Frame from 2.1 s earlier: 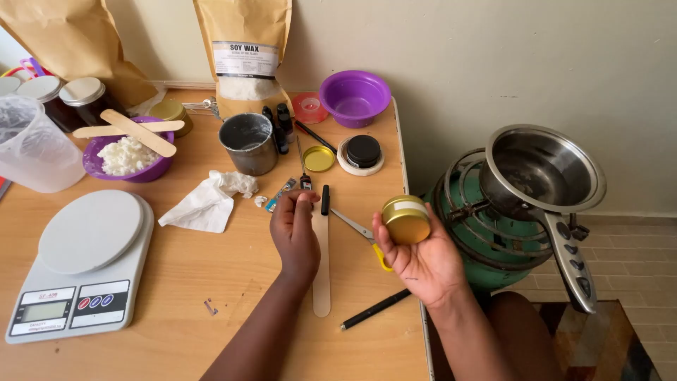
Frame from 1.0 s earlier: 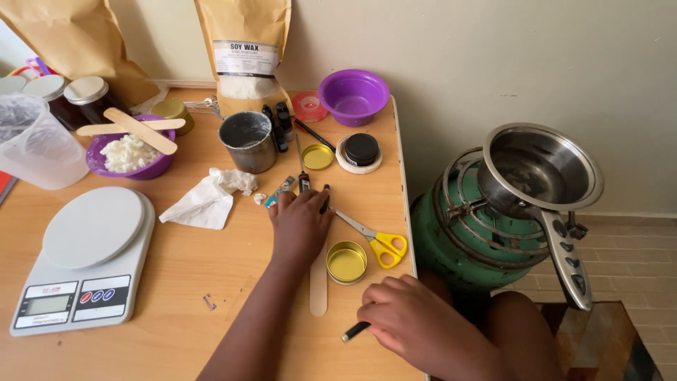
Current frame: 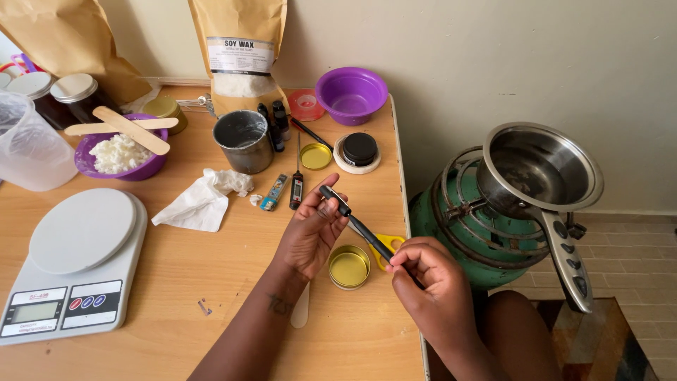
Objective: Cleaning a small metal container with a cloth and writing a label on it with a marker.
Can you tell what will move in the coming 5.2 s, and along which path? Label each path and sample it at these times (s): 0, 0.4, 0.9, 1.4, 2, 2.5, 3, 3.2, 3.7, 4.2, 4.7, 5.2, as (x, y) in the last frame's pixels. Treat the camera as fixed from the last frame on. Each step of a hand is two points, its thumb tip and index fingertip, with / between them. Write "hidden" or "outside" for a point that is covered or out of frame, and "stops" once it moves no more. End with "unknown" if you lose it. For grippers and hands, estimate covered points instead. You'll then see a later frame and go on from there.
black marker pen: (383, 250) (380, 243) (353, 207) (356, 216) stops
black marker cap: (335, 201) (348, 209) (336, 192) (331, 196) stops
small crumpled white tissue wad: (238, 183) (238, 183) (241, 181) (220, 175) (417, 259) (429, 292) (434, 287) (435, 293) (417, 269) (423, 293) (422, 293) (422, 288)
left hand: (336, 203)/(336, 177) (362, 225)/(358, 190) (245, 195)/(237, 179) (227, 175)/(212, 174) (397, 269)/(424, 263) (403, 291)/(441, 295) (412, 303)/(438, 290) (418, 308)/(440, 295) (397, 279)/(420, 263) (405, 313)/(434, 299) (398, 311)/(428, 297) (407, 311)/(429, 298)
right hand: (395, 267)/(393, 269) (387, 255)/(379, 251) (365, 217)/(362, 212) (423, 215)/(408, 207) (497, 210)/(456, 182) (527, 225)/(475, 193) (517, 220)/(474, 189) (524, 225)/(478, 191) (530, 227)/(480, 189) (524, 231)/(474, 192) (538, 227)/(490, 190) (524, 231)/(478, 195)

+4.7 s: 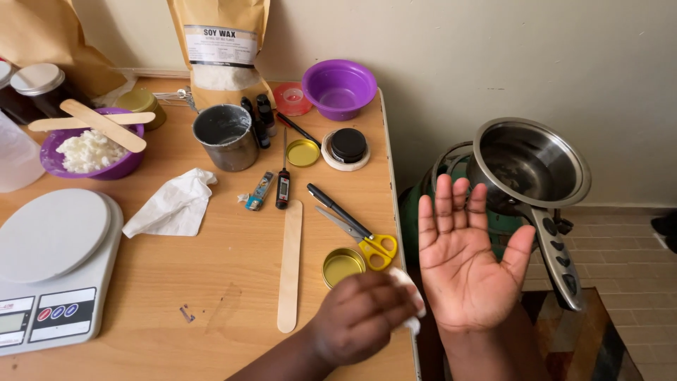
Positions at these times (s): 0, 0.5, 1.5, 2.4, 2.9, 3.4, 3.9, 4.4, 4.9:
black marker pen: (345, 215) (345, 215) (345, 215) (345, 215) (345, 215) (345, 215) (345, 215) (345, 215) (360, 201)
black marker cap: (318, 194) (318, 194) (318, 194) (318, 194) (318, 194) (318, 194) (318, 194) (318, 194) (337, 177)
small crumpled white tissue wad: (411, 297) (412, 290) (207, 224) stops
small oil bottle with white label and black cap: (248, 108) (248, 108) (248, 108) (248, 108) (236, 127) (256, 164) (365, 187) (364, 192) (364, 192)
left hand: (387, 320)/(418, 303) (396, 318)/(419, 303) (248, 186)/(251, 182) (237, 183)/(247, 216) (238, 185)/(249, 214) (242, 184)/(252, 211) (311, 212)/(317, 223) (340, 296)/(360, 257) (347, 293)/(362, 246)
right hand: (529, 228)/(482, 190) (516, 232)/(469, 195) (326, 180)/(325, 184) (238, 95)/(240, 91) (233, 125)/(233, 114) (275, 153)/(260, 132) (373, 185)/(368, 161) (379, 210)/(385, 209) (374, 228)/(372, 227)

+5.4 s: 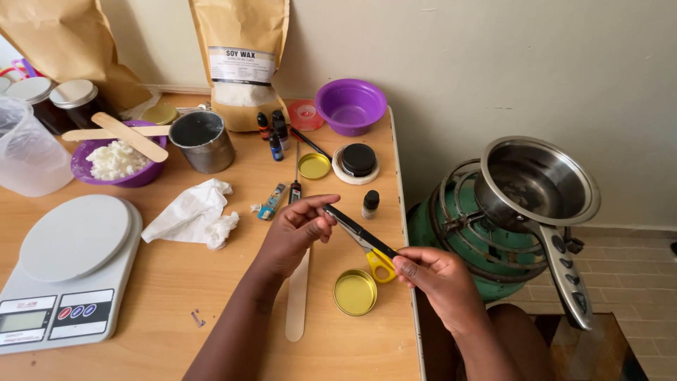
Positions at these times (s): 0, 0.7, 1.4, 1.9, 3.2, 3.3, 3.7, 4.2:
small gold tin with white label: (354, 292) (354, 292) (356, 291) (343, 243) (228, 222) (182, 229) (269, 201) (353, 228)
black marker pen: (370, 239) (435, 264) (445, 264) (446, 264) (345, 328) (309, 330) (380, 279) (408, 293)
black marker cap: (337, 215) (294, 200) (331, 206) stops
long flat wooden stick: (298, 284) (298, 284) (298, 284) (298, 284) (298, 284) (284, 264) (233, 305) (233, 305)
left hand: (330, 221)/(337, 200) (287, 196)/(278, 195) (341, 322)/(369, 255) (339, 270)/(340, 223) (163, 245)/(235, 186) (107, 254)/(169, 191) (225, 193)/(251, 191) (343, 205)/(361, 209)
right hand: (399, 262)/(392, 251) (451, 247)/(451, 256) (450, 256)/(454, 276) (458, 254)/(453, 263) (320, 306)/(317, 291) (293, 321)/(283, 295) (350, 246)/(340, 250) (391, 254)/(400, 239)

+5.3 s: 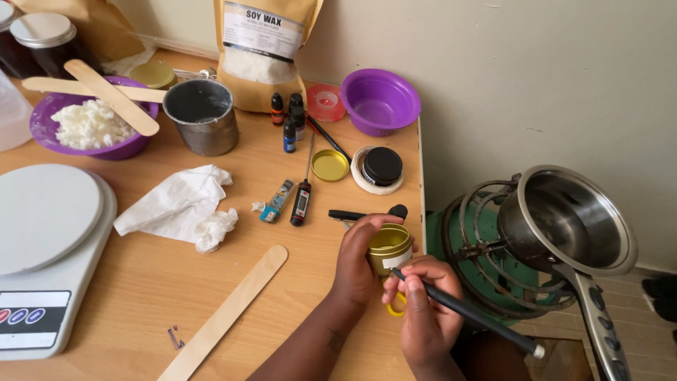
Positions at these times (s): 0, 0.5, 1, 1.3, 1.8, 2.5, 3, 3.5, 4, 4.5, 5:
black marker pen: (465, 311) (465, 317) (447, 323) (445, 322) (449, 316) (450, 321) (446, 314) stops
left hand: (378, 222)/(400, 225) (369, 221)/(396, 225) (361, 223)/(393, 229) (364, 225)/(394, 229) (363, 225)/(395, 231) (361, 223)/(393, 228) stops
right hand: (413, 279)/(406, 278) (414, 280)/(414, 276) (393, 281)/(397, 276) (392, 280)/(395, 273) (395, 277)/(398, 275) (398, 282)/(400, 275) (392, 275)/(399, 271) stops

